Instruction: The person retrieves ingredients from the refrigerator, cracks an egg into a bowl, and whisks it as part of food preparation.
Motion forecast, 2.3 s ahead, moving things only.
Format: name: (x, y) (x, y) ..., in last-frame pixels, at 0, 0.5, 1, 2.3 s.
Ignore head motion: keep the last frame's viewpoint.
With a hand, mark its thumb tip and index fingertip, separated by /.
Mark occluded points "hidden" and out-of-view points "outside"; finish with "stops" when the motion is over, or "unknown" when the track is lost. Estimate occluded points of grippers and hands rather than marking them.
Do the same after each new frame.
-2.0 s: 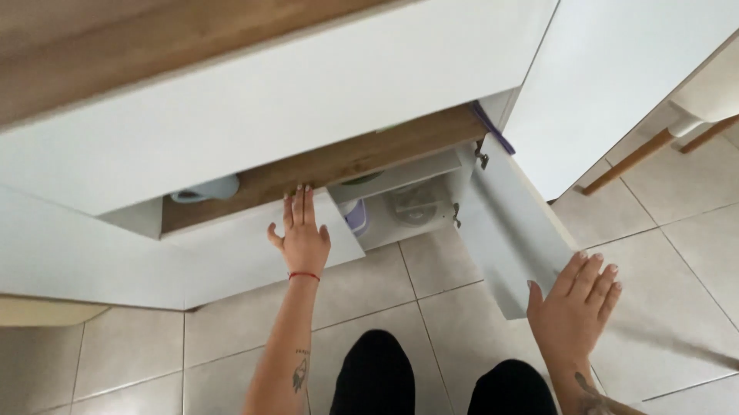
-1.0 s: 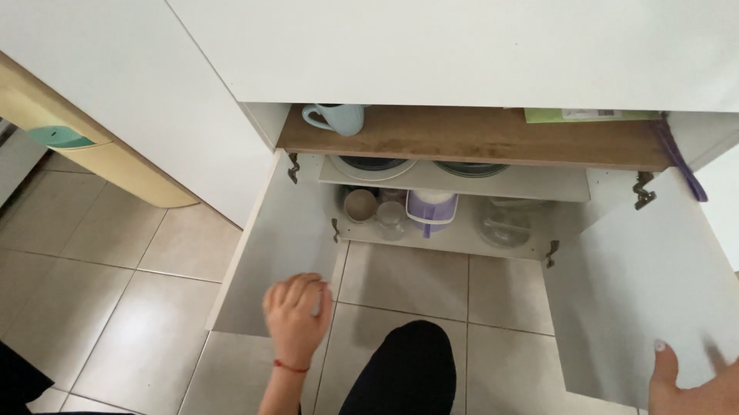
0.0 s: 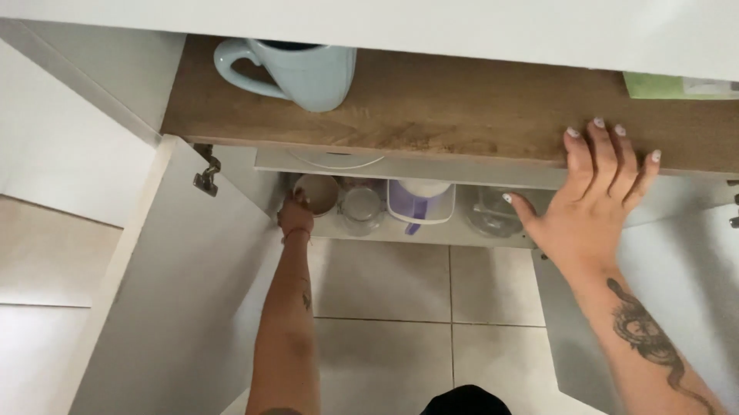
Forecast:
white cabinet door: (179, 288) (179, 288) (179, 288) (331, 215)
beige bowl with tan interior: (316, 194) (307, 229) outside outside
left hand: (302, 206)/(300, 192) (302, 241)/(306, 231) outside (530, 401)/(551, 348)
right hand: (509, 189)/(573, 134) (502, 203)/(576, 137) outside outside

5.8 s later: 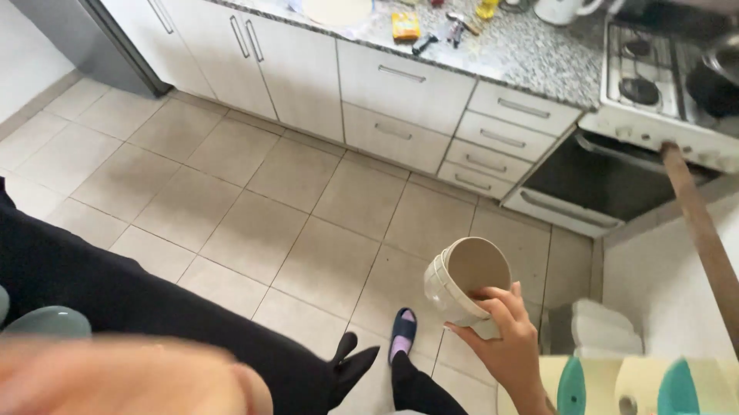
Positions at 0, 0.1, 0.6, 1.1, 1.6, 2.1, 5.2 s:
beige bowl with tan interior: (471, 276) (470, 225) (415, 85) (489, 31) (510, 34) (543, 33) (527, 14)
small off-white bowl: hidden hidden hidden (452, 26) (496, 26) (492, 43) (496, 24)
small off-white bowl: hidden hidden hidden (455, 21) (502, 34) (542, 34) (526, 45)
left hand: (310, 101)/(268, 24) (383, 173)/(357, 132) (399, 62)/(403, 66) (446, 1)/(446, 15) outside/(493, 14) (490, 23)/(489, 28) (516, 108)/(516, 111)
right hand: (450, 326)/(475, 311) (456, 262)/(471, 252) (427, 67)/(437, 49) (490, 10)/(487, 22) (522, 19)/(516, 20) (547, 22)/(550, 29) outside

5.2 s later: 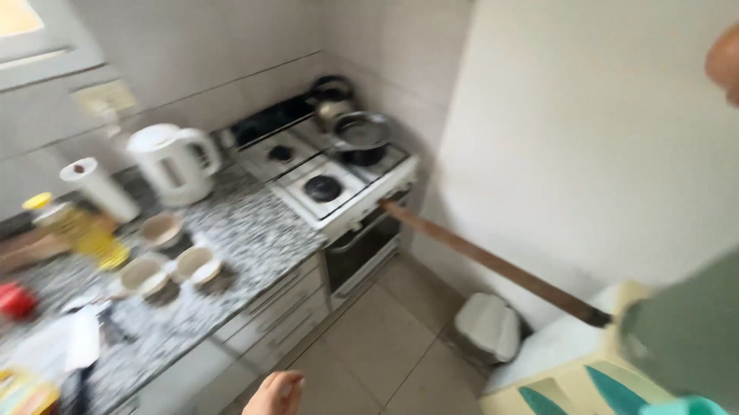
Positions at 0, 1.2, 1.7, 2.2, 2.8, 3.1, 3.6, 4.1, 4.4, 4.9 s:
brown egg: hidden (224, 217) (199, 234) (175, 242) (179, 242) (182, 241) (189, 243) (197, 239) (197, 239) (190, 231)
left hand: (290, 387)/(292, 382) (186, 317)/(191, 315) (183, 270)/(176, 273) (174, 243)/(172, 238) (174, 242)/(176, 237) (175, 246)/(177, 240) (188, 250)/(190, 246) (171, 234)/(180, 235) (168, 233)/(178, 234) (162, 230)/(171, 229)
right hand: (647, 212)/(633, 186) (229, 223)/(222, 208) (201, 228)/(202, 230) (176, 238)/(178, 238) (185, 244)/(183, 239) (183, 241)/(181, 237) (188, 239)/(184, 236) (200, 233)/(194, 236) (202, 232)/(196, 236) (194, 225)/(188, 228)

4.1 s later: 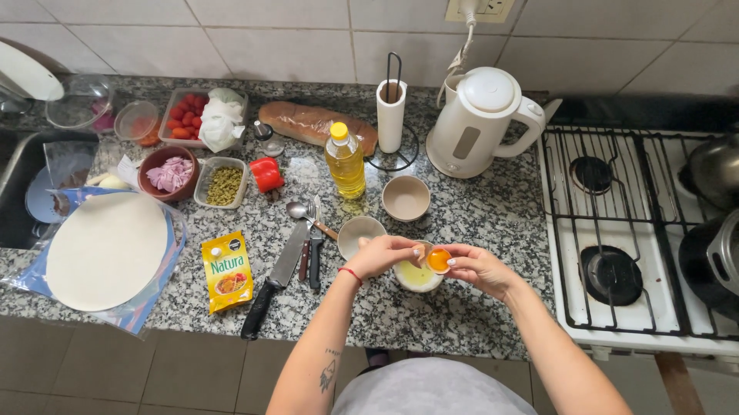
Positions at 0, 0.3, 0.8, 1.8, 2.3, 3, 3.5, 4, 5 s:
brown egg: (439, 261) (439, 262) (441, 255) (445, 255) (466, 253) (543, 283) (462, 251) (453, 258) (436, 255)
small eggshell half: (420, 251) (420, 253) (420, 250) (411, 255) (405, 267) (400, 259) (374, 251) (341, 249) (363, 261)
left hand: (425, 255)/(428, 247) (423, 254)/(427, 248) (422, 252)/(427, 245) (409, 259)/(416, 248) (403, 266)/(410, 258) (398, 259)/(404, 252) (370, 255)/(372, 243) (339, 255)/(337, 244) (362, 265)/(360, 253)
right hand: (448, 263)/(436, 249) (451, 264)/(438, 250) (451, 258)/(439, 243) (456, 257)/(443, 244) (485, 253)/(466, 236) (562, 284)/(524, 267) (479, 256)/(467, 241) (465, 266)/(457, 250) (445, 263)/(435, 246)

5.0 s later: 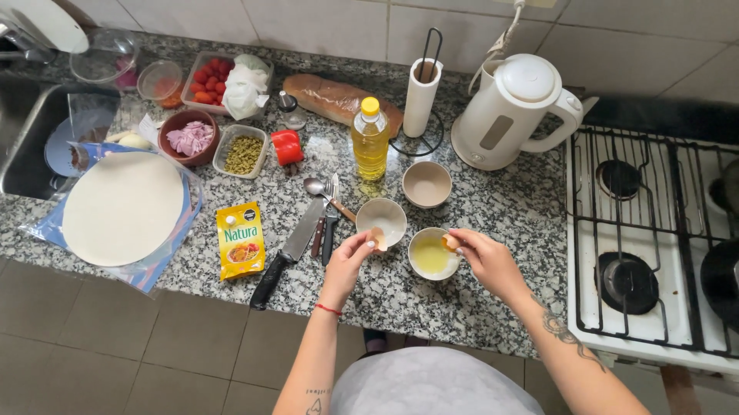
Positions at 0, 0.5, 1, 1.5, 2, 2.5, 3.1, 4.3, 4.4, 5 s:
brown egg: (451, 241) (442, 244) (454, 242) (455, 231) (451, 241) (444, 244) (466, 237) (514, 301) (541, 333) outside
left hand: (376, 243)/(375, 231) (376, 246)/(375, 234) (380, 245)/(379, 234) (377, 245)/(377, 235) (380, 245)/(379, 235) (379, 245)/(378, 235) (376, 247)/(375, 236) (528, 331)/(536, 294) (542, 347)/(552, 309) outside/(351, 413)
right hand: (460, 249)/(451, 232) (465, 251)/(442, 237) (463, 247)/(455, 227) (464, 244)/(454, 226) (461, 251)/(454, 231) (454, 251)/(447, 233) (478, 239)/(473, 221) (525, 311)/(522, 298) (548, 345)/(551, 331) outside

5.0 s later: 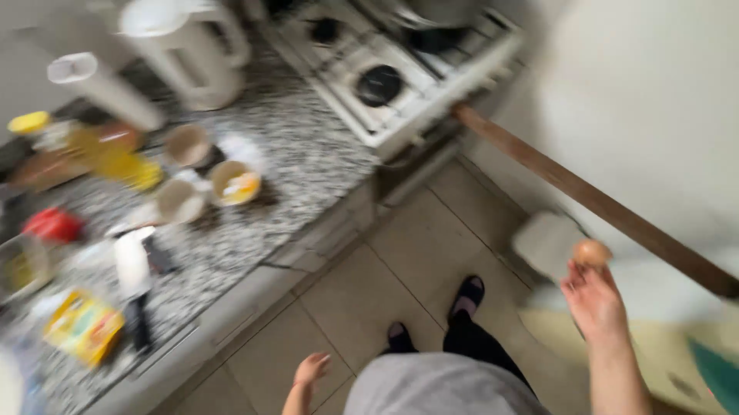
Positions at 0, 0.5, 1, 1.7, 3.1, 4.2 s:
brown egg: (590, 254) (627, 291) (575, 277) (566, 257) hidden hidden
left hand: (332, 354)/(331, 351) (385, 297)/(383, 294) (421, 308)/(417, 308) (508, 237)/(507, 234) (425, 263)/(421, 252) outside
right hand: (585, 270)/(595, 262) (626, 304)/(630, 296) (577, 285)/(579, 278) (580, 291)/(569, 290) (536, 256)/(537, 244) (317, 282)/(310, 278)

